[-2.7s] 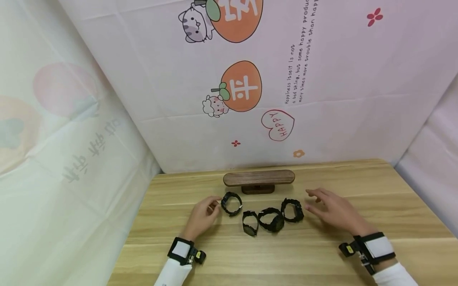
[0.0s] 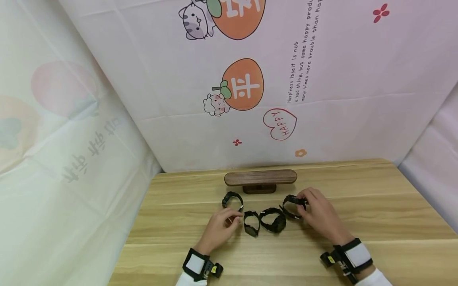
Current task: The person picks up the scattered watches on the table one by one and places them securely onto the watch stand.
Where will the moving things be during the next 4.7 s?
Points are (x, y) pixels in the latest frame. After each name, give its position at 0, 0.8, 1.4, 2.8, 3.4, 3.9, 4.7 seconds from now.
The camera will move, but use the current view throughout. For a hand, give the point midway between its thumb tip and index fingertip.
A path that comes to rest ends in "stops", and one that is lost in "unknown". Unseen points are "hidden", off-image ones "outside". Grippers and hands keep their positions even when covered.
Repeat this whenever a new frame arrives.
black sports watch with gray-blue dial: (294, 207) (281, 202) (267, 207) (259, 211) (261, 212) (263, 209) (264, 208)
left hand: (246, 217) (253, 217) (264, 209) (264, 210) (264, 210) (262, 208) (262, 205)
right hand: (302, 203) (292, 204) (279, 209) (271, 213) (271, 211) (274, 208) (274, 208)

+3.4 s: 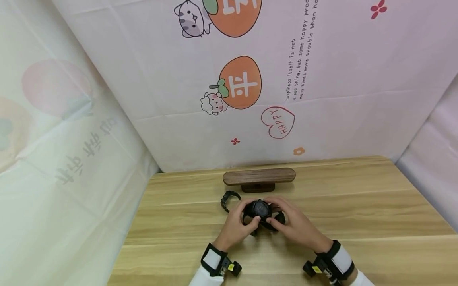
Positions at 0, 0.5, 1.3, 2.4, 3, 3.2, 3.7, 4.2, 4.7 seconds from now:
black sports watch with gray-blue dial: (260, 211) (262, 208) (263, 207) (266, 209) (267, 210) (267, 210) (268, 209) (269, 209) (271, 207)
left hand: (263, 209) (261, 207) (261, 204) (266, 210) (266, 211) (265, 210) (250, 194) (240, 180) (238, 178)

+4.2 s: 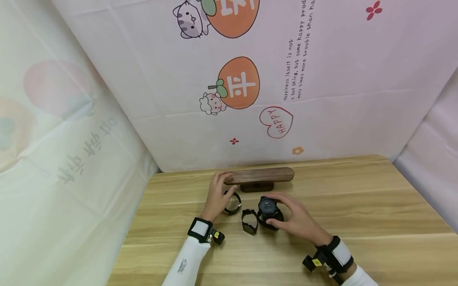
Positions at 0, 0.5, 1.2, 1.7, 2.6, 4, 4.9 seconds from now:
black sports watch with gray-blue dial: (268, 207) (270, 206) (276, 201) (286, 193) (298, 184) (304, 179) (302, 174)
right hand: (271, 208) (273, 207) (279, 203) (289, 195) (300, 186) (307, 179) (304, 175)

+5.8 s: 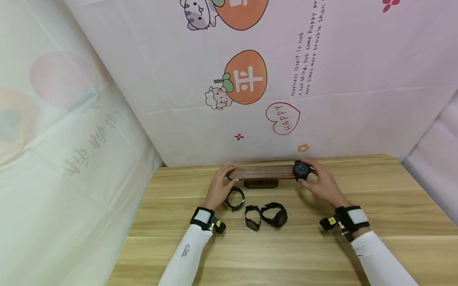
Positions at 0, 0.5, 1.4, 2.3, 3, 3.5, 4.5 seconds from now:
black sports watch with gray-blue dial: (301, 170) (298, 170) (294, 171) (291, 171) (290, 172) (288, 171) (285, 171)
right hand: (305, 171) (301, 171) (297, 172) (295, 172) (293, 172) (290, 172) (287, 172)

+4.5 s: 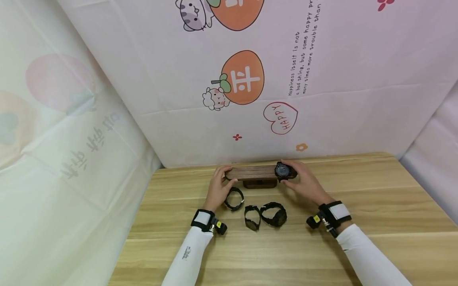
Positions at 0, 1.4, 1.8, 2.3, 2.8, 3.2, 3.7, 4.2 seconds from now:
black sports watch with gray-blue dial: (283, 171) (277, 170) (275, 170) (273, 171) (271, 171) (269, 171) stops
right hand: (286, 172) (280, 171) (279, 171) (277, 172) (274, 172) stops

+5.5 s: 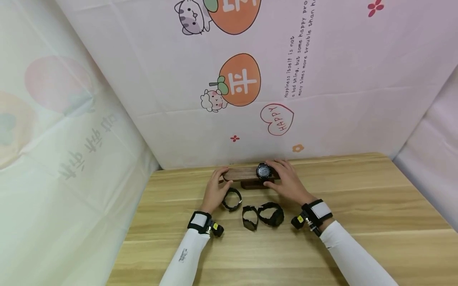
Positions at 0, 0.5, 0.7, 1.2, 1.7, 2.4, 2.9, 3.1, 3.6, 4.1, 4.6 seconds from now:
left hand: (235, 175) (234, 177) (234, 179) (244, 185) (253, 193) (268, 208) (277, 218) (278, 218) (275, 215) (269, 206) (266, 204)
right hand: (270, 173) (272, 174) (273, 175) (274, 181) (273, 190) (278, 201) (279, 207) (280, 207) (283, 207) (279, 207) (277, 203)

